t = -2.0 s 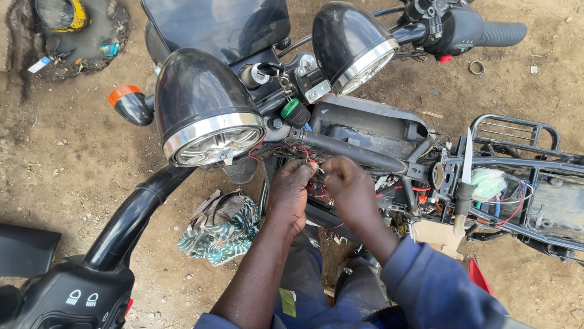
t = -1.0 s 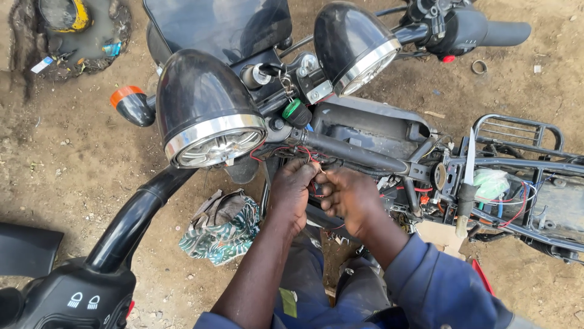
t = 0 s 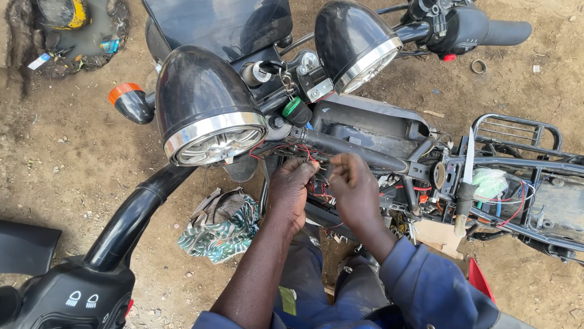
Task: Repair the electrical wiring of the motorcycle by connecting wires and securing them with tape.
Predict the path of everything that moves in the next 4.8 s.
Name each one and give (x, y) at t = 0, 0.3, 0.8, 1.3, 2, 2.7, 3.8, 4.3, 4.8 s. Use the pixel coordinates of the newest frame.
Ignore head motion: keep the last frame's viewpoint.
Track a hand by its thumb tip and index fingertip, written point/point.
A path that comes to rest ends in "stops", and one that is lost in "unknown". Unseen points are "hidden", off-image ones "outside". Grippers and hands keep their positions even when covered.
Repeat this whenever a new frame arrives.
right hand: (335, 175)/(329, 166) (321, 167)/(321, 164) (324, 168)/(318, 172) (321, 167)/(320, 159) (321, 162)/(317, 173) (325, 167)/(325, 165) (317, 172)/(319, 166) (322, 164)/(317, 174) (322, 168)/(326, 165)

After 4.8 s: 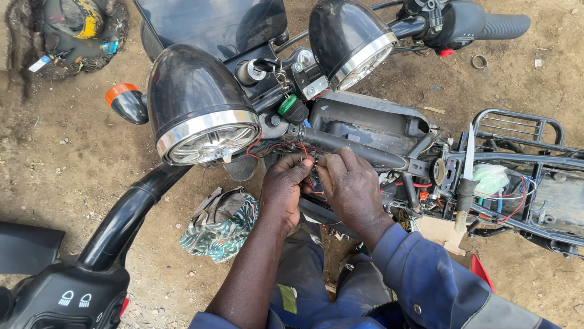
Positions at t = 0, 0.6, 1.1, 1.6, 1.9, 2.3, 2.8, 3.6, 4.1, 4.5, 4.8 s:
left hand: (310, 163)/(311, 161) (310, 163)/(311, 162) (308, 163)/(309, 163) (307, 163)/(308, 162) (308, 163)/(309, 164) (308, 163)/(308, 164) (308, 163)/(308, 164) (305, 164)/(307, 163) (308, 176)/(306, 169) stops
right hand: (320, 167)/(323, 164) (325, 171)/(317, 169) (319, 168)/(315, 163) (312, 170)/(313, 173) (317, 170)/(311, 175) (314, 173)/(316, 165) (318, 173)/(312, 174) (316, 169)/(314, 174) (322, 164)/(319, 169) (317, 169)/(313, 169) (315, 168)/(314, 167)

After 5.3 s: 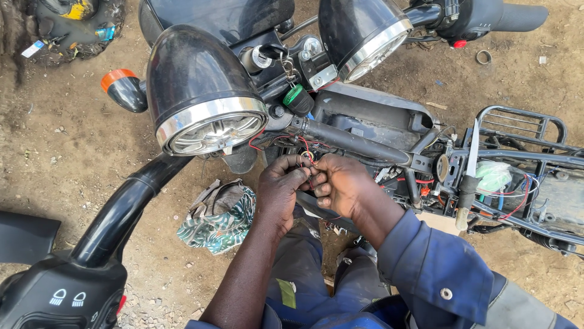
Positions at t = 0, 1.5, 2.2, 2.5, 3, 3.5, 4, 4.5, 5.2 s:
roll of black electrical tape: (443, 168) (443, 168) (443, 168) (443, 168) (443, 168) (443, 168) (443, 168) (438, 167) (389, 256)
thin red wires: (310, 162) (301, 163) (305, 164) (307, 163) (303, 159) (303, 161) (295, 163) (297, 161) (302, 166)
left hand: (307, 170)/(308, 163) (301, 172)/(299, 165) (300, 174)/(302, 165) (305, 172)/(300, 164) (296, 167)/(298, 164) (297, 167)/(297, 164) (299, 168)/(284, 163) (306, 173)/(291, 162) (363, 264)/(350, 214)
right hand: (318, 167)/(313, 171) (307, 160)/(307, 160) (309, 162)/(306, 165) (311, 162)/(308, 164) (310, 161)/(308, 162) (310, 162)/(307, 161) (391, 202)/(391, 196) (425, 179)/(431, 175) (384, 263)/(379, 251)

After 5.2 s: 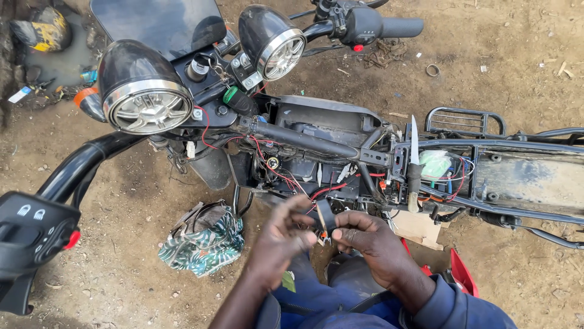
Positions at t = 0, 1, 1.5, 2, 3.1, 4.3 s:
roll of black electrical tape: (324, 216) (391, 275) (395, 276) (388, 268) (385, 302) (352, 232)
left hand: (311, 233)/(301, 195) (364, 262)/(390, 234) (365, 255)/(368, 219) (383, 278)/(381, 272) (384, 310)/(374, 306) (349, 250)/(359, 232)
right hand: (334, 236)/(331, 227) (382, 269)/(374, 262) (390, 283)/(383, 265) (386, 267)/(389, 253) (390, 274)/(383, 271) (403, 189)/(425, 175)

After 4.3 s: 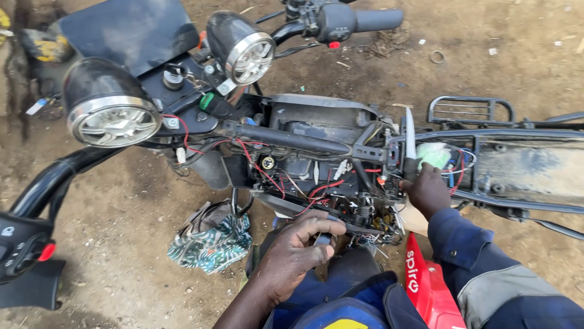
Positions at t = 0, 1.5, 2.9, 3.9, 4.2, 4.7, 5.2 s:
roll of black electrical tape: (325, 234) (299, 209) (288, 197) (325, 227) (344, 231) (386, 129) (385, 137)
knife with black-wrapped handle: (411, 160) (342, 251) (378, 247) (412, 164) stops
short strip of black tape: hidden hidden hidden hidden (372, 217) (428, 226) (438, 229)
left hand: (330, 249)/(342, 231) (299, 226)/(313, 187) (297, 209)/(299, 172) (321, 243)/(357, 218) (345, 246)/(380, 231) (387, 157)/(389, 145) (402, 155)/(392, 141)
right hand: (400, 183)/(424, 168) (350, 254)/(338, 240) (380, 256)/(374, 250) (363, 202)/(345, 203) (377, 218)/(371, 220) (439, 225)/(431, 225) (448, 229)/(438, 229)

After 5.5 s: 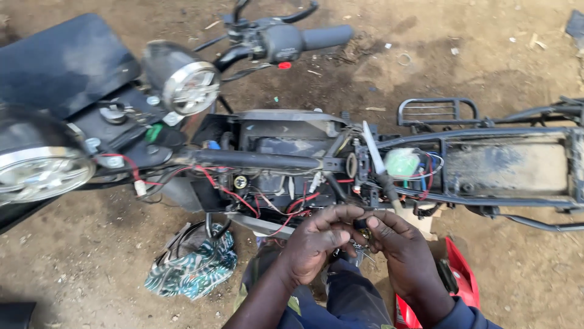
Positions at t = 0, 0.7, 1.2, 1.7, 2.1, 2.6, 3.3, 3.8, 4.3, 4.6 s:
thin red wires: (222, 189) (222, 189) (222, 189) (222, 189) (222, 189) (234, 181) (217, 193) (209, 186) stops
short strip of black tape: (360, 223) (275, 222) (264, 220) (263, 231) (267, 214) (269, 225) (232, 197) (211, 181) (221, 188) hidden
left hand: (348, 234)/(361, 214) (278, 230)/(268, 225) (265, 228)/(261, 209) (262, 235)/(258, 231) (235, 208)/(231, 197) (238, 183)/(221, 178) (221, 196)/(215, 181) (212, 190)/(211, 184) stops
right hand: (370, 223)/(363, 220) (276, 213)/(272, 217) (270, 212)/(267, 215) (265, 237)/(260, 224) (270, 219)/(272, 216) (272, 228)/(272, 226) (235, 199)/(236, 196) (209, 179)/(211, 178) (223, 184)/(225, 180) (220, 187)/(222, 186)

